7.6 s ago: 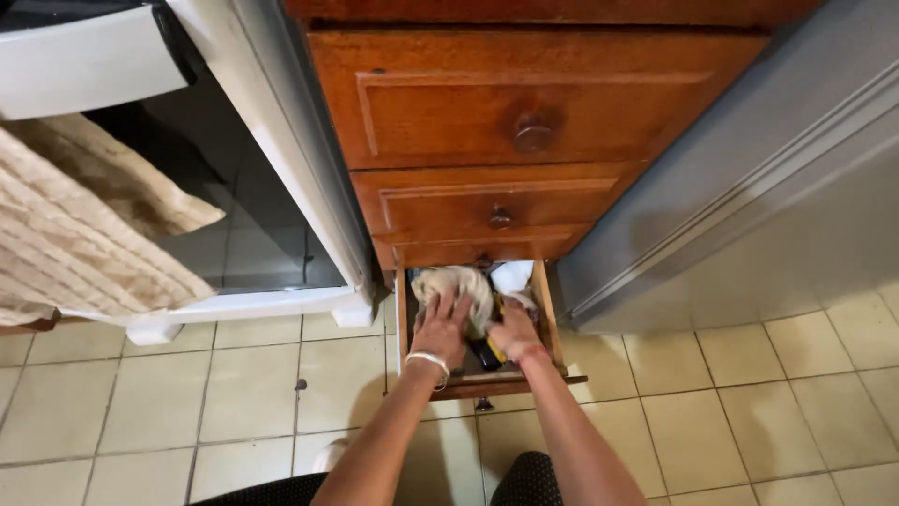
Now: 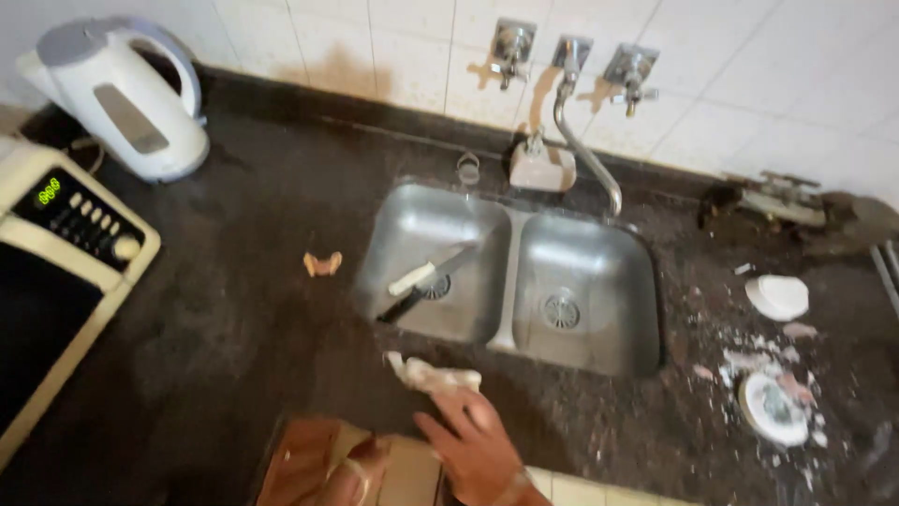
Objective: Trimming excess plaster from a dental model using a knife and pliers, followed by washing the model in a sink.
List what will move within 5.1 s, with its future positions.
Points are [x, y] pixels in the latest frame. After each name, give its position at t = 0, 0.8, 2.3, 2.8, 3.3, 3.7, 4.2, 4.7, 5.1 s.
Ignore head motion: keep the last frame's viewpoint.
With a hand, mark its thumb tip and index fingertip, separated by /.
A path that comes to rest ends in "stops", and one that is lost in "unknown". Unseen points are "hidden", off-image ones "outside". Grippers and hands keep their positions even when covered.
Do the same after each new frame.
small white cloth: [433, 375] [604, 259] [710, 218] [644, 186] [371, 192] hidden hidden outside hidden
small clear glass: [468, 170] [523, 164] [739, 131] [680, 118] hidden hidden hidden hidden hidden
left hand: [392, 452]/[391, 438] [512, 188]/[503, 193] [647, 243]/[645, 191] [605, 226]/[579, 173] [243, 170]/[167, 104] unknown
right hand: [442, 446]/[428, 420] [608, 282]/[602, 256] [665, 221]/[658, 186] [651, 158]/[604, 139] [324, 165]/[333, 209] unknown

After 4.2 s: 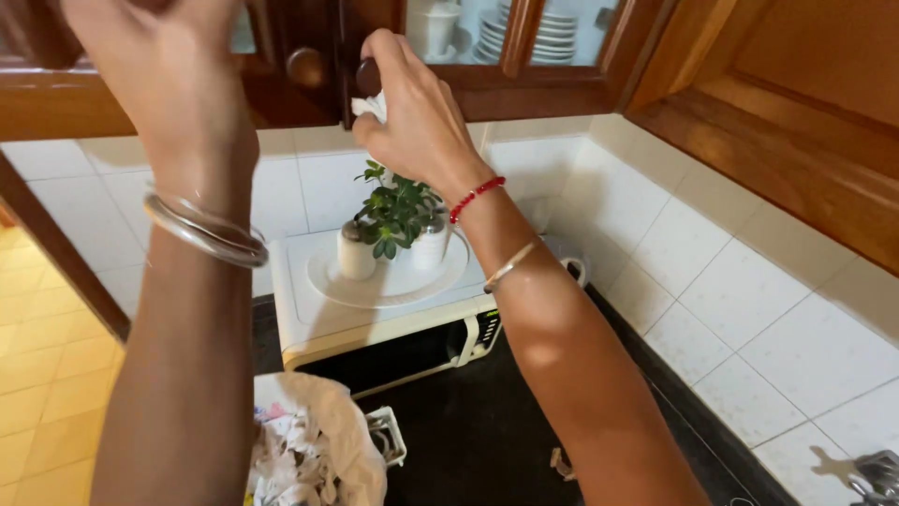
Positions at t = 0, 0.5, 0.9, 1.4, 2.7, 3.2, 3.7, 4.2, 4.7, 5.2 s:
small white cloth: [369, 107] [843, 344] [676, 274] [453, 180] outside outside [512, 402] [663, 478] outside outside
glass-paned wooden cabinet door: [499, 49] [825, 118] [817, 147] [430, 67] hidden hidden hidden hidden hidden hidden
right hand: [376, 118]/[369, 59] [850, 309]/outside [831, 315]/[874, 278] [460, 187]/[450, 96] outside outside outside outside outside outside

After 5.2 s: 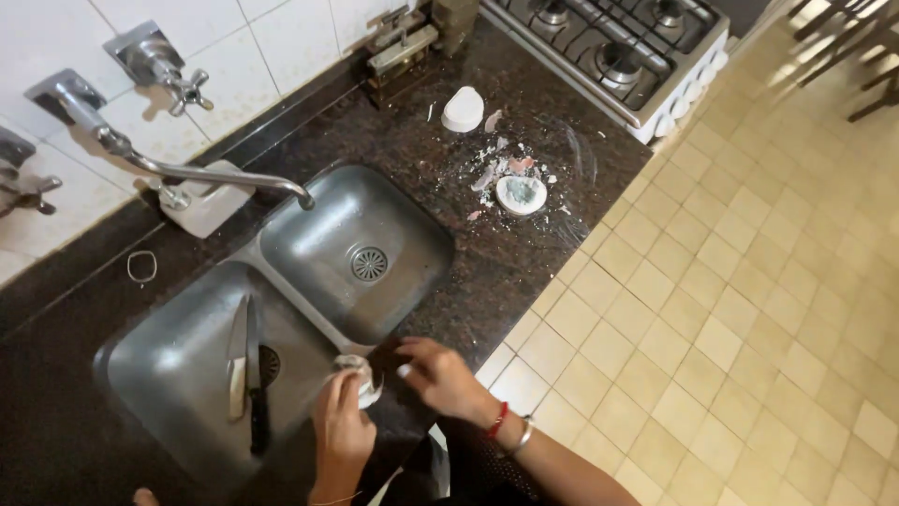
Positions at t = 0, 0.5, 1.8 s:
small white cloth: [357, 377] [346, 393] [375, 385]
left hand: [355, 417]/[364, 377] [389, 391]/[369, 385] [398, 382]/[374, 374]
right hand: [406, 367]/[395, 352] [506, 323]/[500, 322] [569, 319]/[567, 306]

